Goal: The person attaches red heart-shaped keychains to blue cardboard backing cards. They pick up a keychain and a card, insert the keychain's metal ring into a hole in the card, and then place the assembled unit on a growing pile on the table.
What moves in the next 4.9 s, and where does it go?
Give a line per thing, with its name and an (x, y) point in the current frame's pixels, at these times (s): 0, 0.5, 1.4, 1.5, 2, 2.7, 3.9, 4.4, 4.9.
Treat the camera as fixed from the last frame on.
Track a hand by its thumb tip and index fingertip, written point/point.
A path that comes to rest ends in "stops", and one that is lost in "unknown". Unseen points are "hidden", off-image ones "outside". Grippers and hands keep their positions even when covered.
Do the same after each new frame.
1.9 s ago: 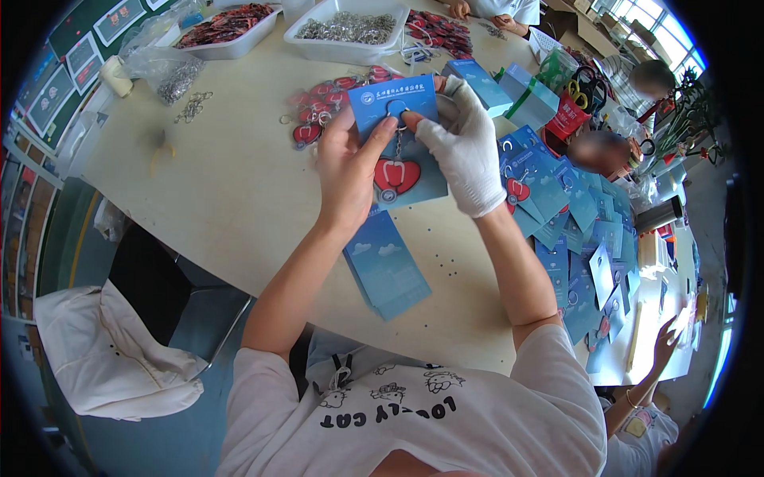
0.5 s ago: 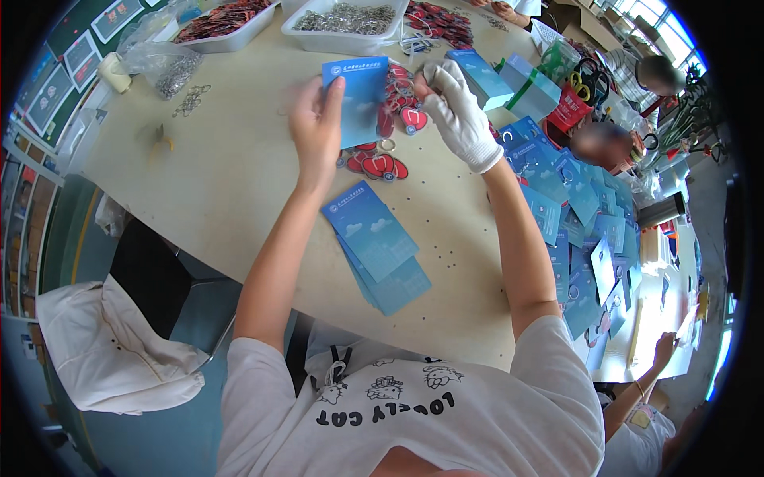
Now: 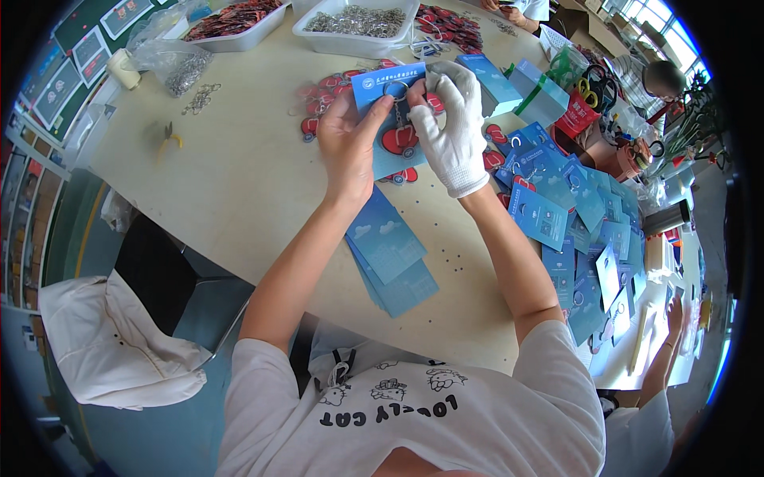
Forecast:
blue backing card: (392, 122) (387, 119) (486, 152) (558, 164) (539, 220) stops
red heart keychain: (400, 140) (393, 142) (454, 170) (528, 180) (555, 205) stops
blue backing card: (384, 236) (384, 236) (384, 236) (384, 236) (386, 218) (312, 227) (371, 129) (355, 122) (355, 116)
blue backing card: hidden hidden hidden hidden hidden (315, 239) (332, 251) stops
left hand: (389, 101)/(381, 82) (384, 101)/(377, 85) (388, 156)/(380, 145) (372, 202)/(353, 180) (343, 201)/(337, 196) (310, 173)/(306, 167) (364, 108)/(357, 97) (356, 105)/(349, 92) (357, 106)/(349, 95)
right hand: (414, 104)/(427, 88) (406, 99)/(417, 100) (495, 134)/(480, 96) (555, 149)/(543, 107) (403, 127)/(406, 122) (408, 133)/(413, 128) (402, 111)/(394, 86) (381, 115)/(384, 84) (387, 113)/(392, 104)

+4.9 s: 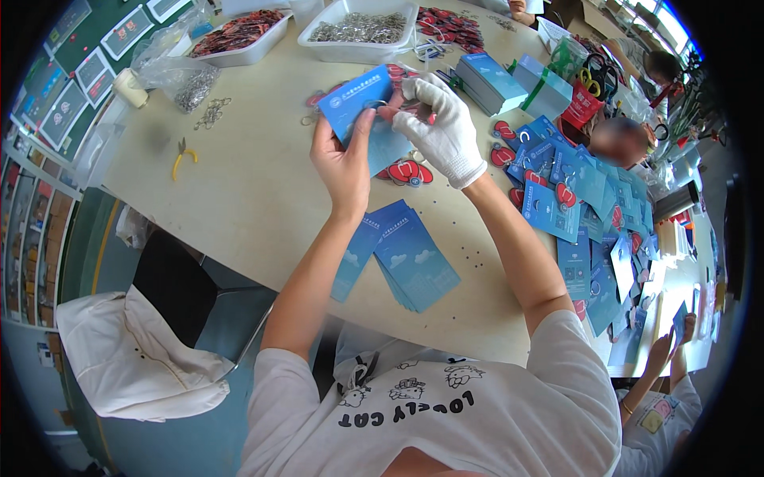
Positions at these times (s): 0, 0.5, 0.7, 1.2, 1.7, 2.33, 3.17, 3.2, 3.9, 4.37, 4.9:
blue backing card: (366, 122) (339, 129) (339, 130) (366, 136) (369, 138) (369, 135) (373, 127) (371, 124) (375, 139) (384, 143) (628, 188)
red heart keychain: (400, 79) (389, 108) (385, 119) (376, 145) (363, 153) (362, 155) (378, 159) (381, 158) (381, 167) (387, 170) (620, 202)
left hand: (365, 112)/(356, 102) (310, 109)/(304, 99) (313, 111)/(308, 101) (324, 114)/(319, 100) (345, 121)/(341, 106) (341, 120)/(340, 111) (359, 123)/(358, 112) (361, 121)/(358, 110) (362, 122)/(370, 116) (375, 125)/(374, 106) (418, 165)/(415, 150)
right hand: (395, 117)/(398, 108) (415, 80)/(422, 80) (426, 74)/(429, 76) (370, 126)/(377, 121) (367, 127)/(373, 125) (371, 122)/(380, 123) (380, 119)/(401, 101) (385, 116)/(404, 101) (385, 117)/(382, 116) (397, 125)/(395, 119) (633, 172)/(633, 164)

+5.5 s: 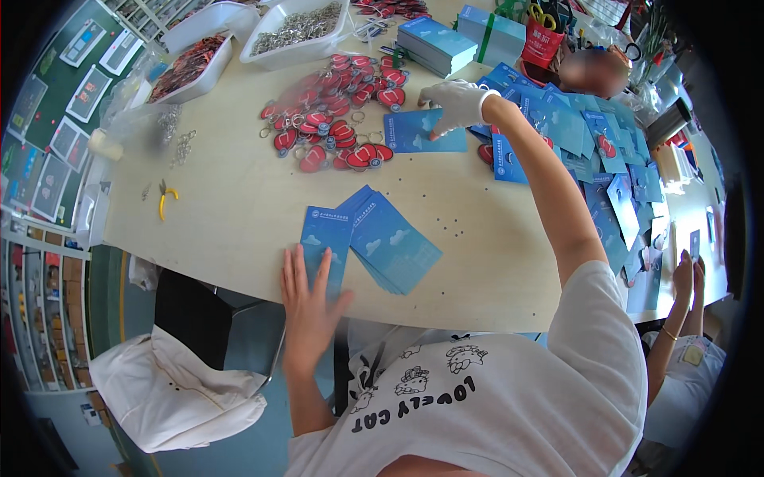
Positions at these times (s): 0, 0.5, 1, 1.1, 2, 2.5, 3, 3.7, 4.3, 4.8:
blue backing card: (323, 250) (349, 220) hidden hidden hidden hidden hidden hidden hidden hidden
blue backing card: (425, 131) (399, 146) (415, 149) (434, 166) (416, 199) (516, 131) (525, 154) (441, 177) (375, 120) (388, 111)
blue backing card: hidden hidden hidden hidden (639, 178) (617, 142) (504, 158) (458, 134) (412, 119) (411, 127)
red heart keychain: hidden hidden hidden hidden hidden hidden (460, 115) (418, 93) (435, 139) (423, 149)
left hand: (346, 291)/(326, 250) (370, 253)/(351, 245) (369, 179)/(341, 149) (363, 167)/(344, 136) (371, 177)/(368, 154) (456, 111)/(462, 95) (474, 107)/(483, 111) (436, 120)/(438, 111) (400, 111)/(403, 103) (407, 118)/(402, 96)
right hand: (436, 129)/(428, 101) (418, 144)/(415, 139) (410, 163)/(410, 147) (425, 183)/(422, 166) (642, 191)/(644, 165) (621, 145)/(625, 123) (518, 148)/(515, 124) (477, 74)/(469, 65) (462, 89)/(446, 81) (436, 99)/(431, 97)

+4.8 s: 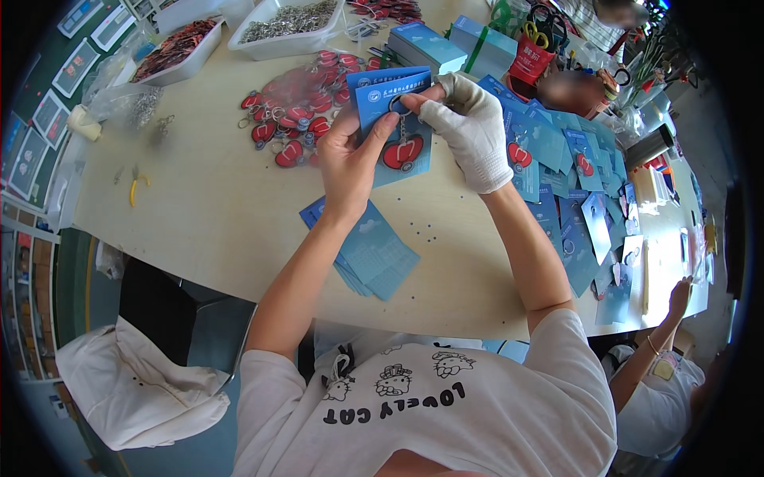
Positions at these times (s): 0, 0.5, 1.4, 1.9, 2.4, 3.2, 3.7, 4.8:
blue backing card: (380, 107) (357, 108) (375, 132) (336, 124) (268, 138) (261, 147) (257, 151) (288, 121)
blue backing card: (394, 129) (388, 135) (593, 167) (587, 164) stops
red heart keychain: (403, 151) (394, 164) (567, 163) (574, 165) stops
left hand: (392, 119)/(390, 97) (378, 119)/(377, 99) (354, 105)/(357, 94) (315, 97)/(316, 97) (245, 117)/(254, 124) (232, 143)/(241, 141) (228, 145)/(236, 142) (268, 105)/(269, 95)
right hand: (423, 102)/(419, 101) (404, 117)/(418, 81) (598, 152)/(596, 135) (516, 201)/(520, 163) (546, 232)/(542, 202) (430, 181)/(436, 178) (440, 193)/(438, 171) (357, 168)/(359, 160)

